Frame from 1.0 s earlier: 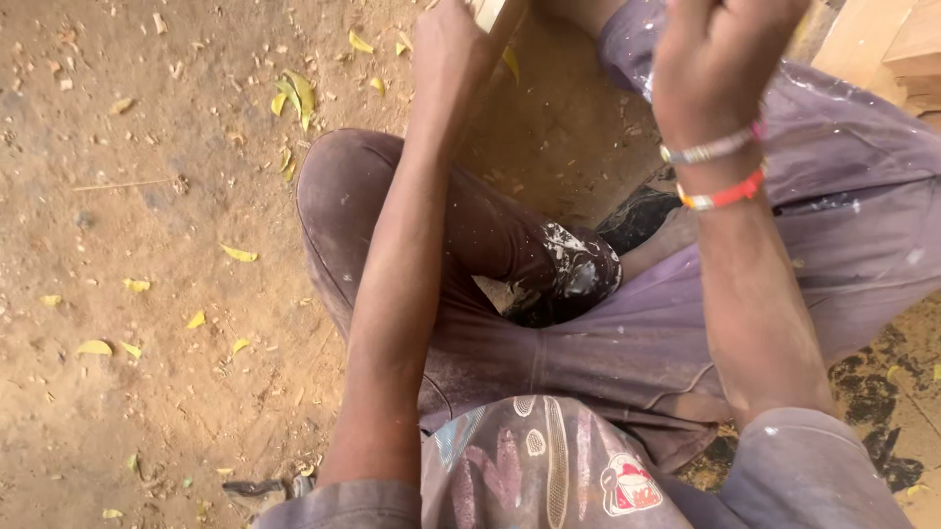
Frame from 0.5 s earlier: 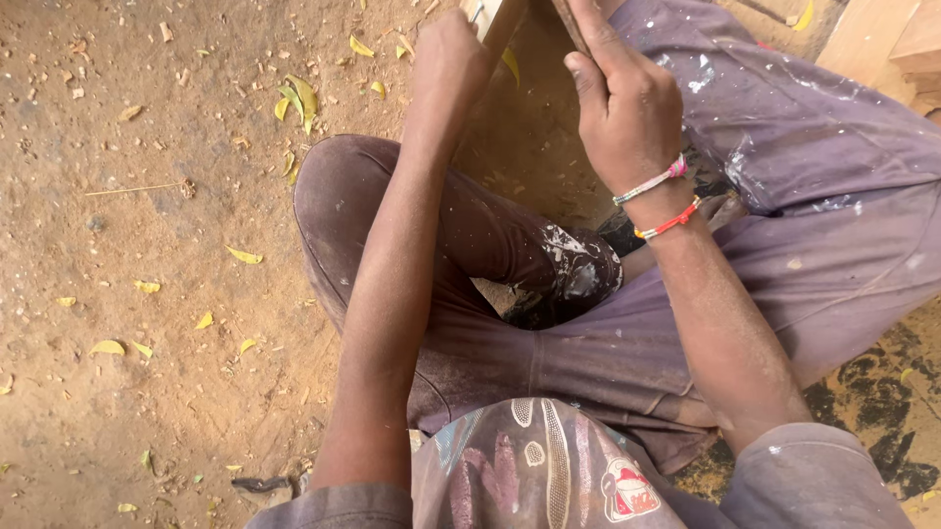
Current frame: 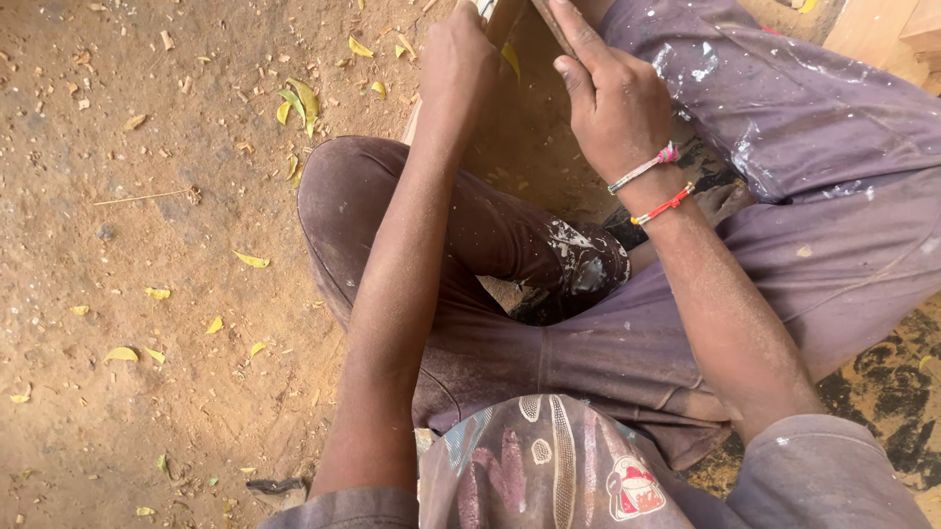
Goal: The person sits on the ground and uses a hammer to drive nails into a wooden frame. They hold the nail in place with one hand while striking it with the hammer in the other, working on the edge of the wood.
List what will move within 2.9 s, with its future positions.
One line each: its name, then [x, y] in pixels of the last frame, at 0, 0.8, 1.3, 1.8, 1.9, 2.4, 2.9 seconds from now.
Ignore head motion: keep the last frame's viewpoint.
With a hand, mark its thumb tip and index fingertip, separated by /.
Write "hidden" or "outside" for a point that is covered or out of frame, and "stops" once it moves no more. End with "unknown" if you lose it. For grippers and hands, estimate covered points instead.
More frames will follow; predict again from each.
hammer with wooden handle: [550, 22] hidden hidden hidden hidden hidden outside
small bunch of metal nails: [487, 9] hidden hidden hidden hidden hidden outside
left hand: [479, 42]/[475, 31] [491, 39]/[488, 29] [493, 32]/[481, 34] [487, 29]/[484, 22] [479, 25]/[481, 20] [487, 20]/[480, 15] [524, 39]/[528, 10]
right hand: [557, 61]/outside outside/[659, 23] [625, 5]/outside outside outside [547, 21]/outside [652, 10]/[650, 25]

